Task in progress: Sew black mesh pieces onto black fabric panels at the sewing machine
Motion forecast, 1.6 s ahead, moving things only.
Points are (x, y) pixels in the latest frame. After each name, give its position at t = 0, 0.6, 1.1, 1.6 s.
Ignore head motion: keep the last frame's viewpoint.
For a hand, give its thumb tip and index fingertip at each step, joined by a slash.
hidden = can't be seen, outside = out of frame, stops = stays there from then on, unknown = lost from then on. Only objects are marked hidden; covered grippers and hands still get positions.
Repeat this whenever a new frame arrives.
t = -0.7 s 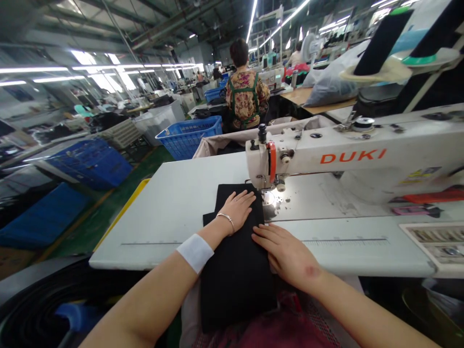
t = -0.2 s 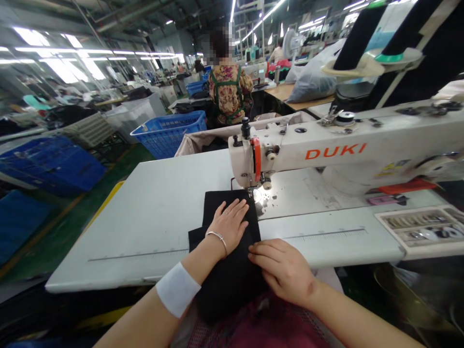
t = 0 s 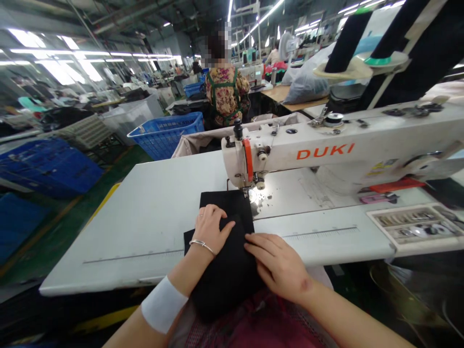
black fabric panel: (225, 265) (226, 255) (224, 250) (224, 254)
left hand: (233, 221)/(228, 215) (245, 220)/(249, 212) (229, 218)/(227, 209) (238, 208)/(243, 200)
right hand: (261, 260)/(245, 247) (262, 260)/(245, 242) (257, 251)/(241, 237) (260, 251)/(243, 231)

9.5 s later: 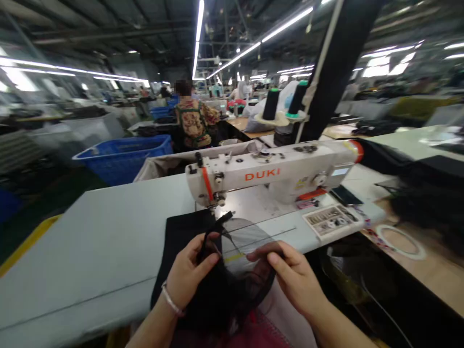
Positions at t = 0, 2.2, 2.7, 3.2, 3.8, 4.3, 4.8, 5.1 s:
black fabric panel: (190, 259) (190, 259) (190, 259) (190, 259) (190, 259) (190, 259) (190, 259) (187, 271)
black mesh piece with trimmed edges: (241, 263) hidden hidden (211, 276) (202, 278) (203, 257) (184, 305) (184, 280)

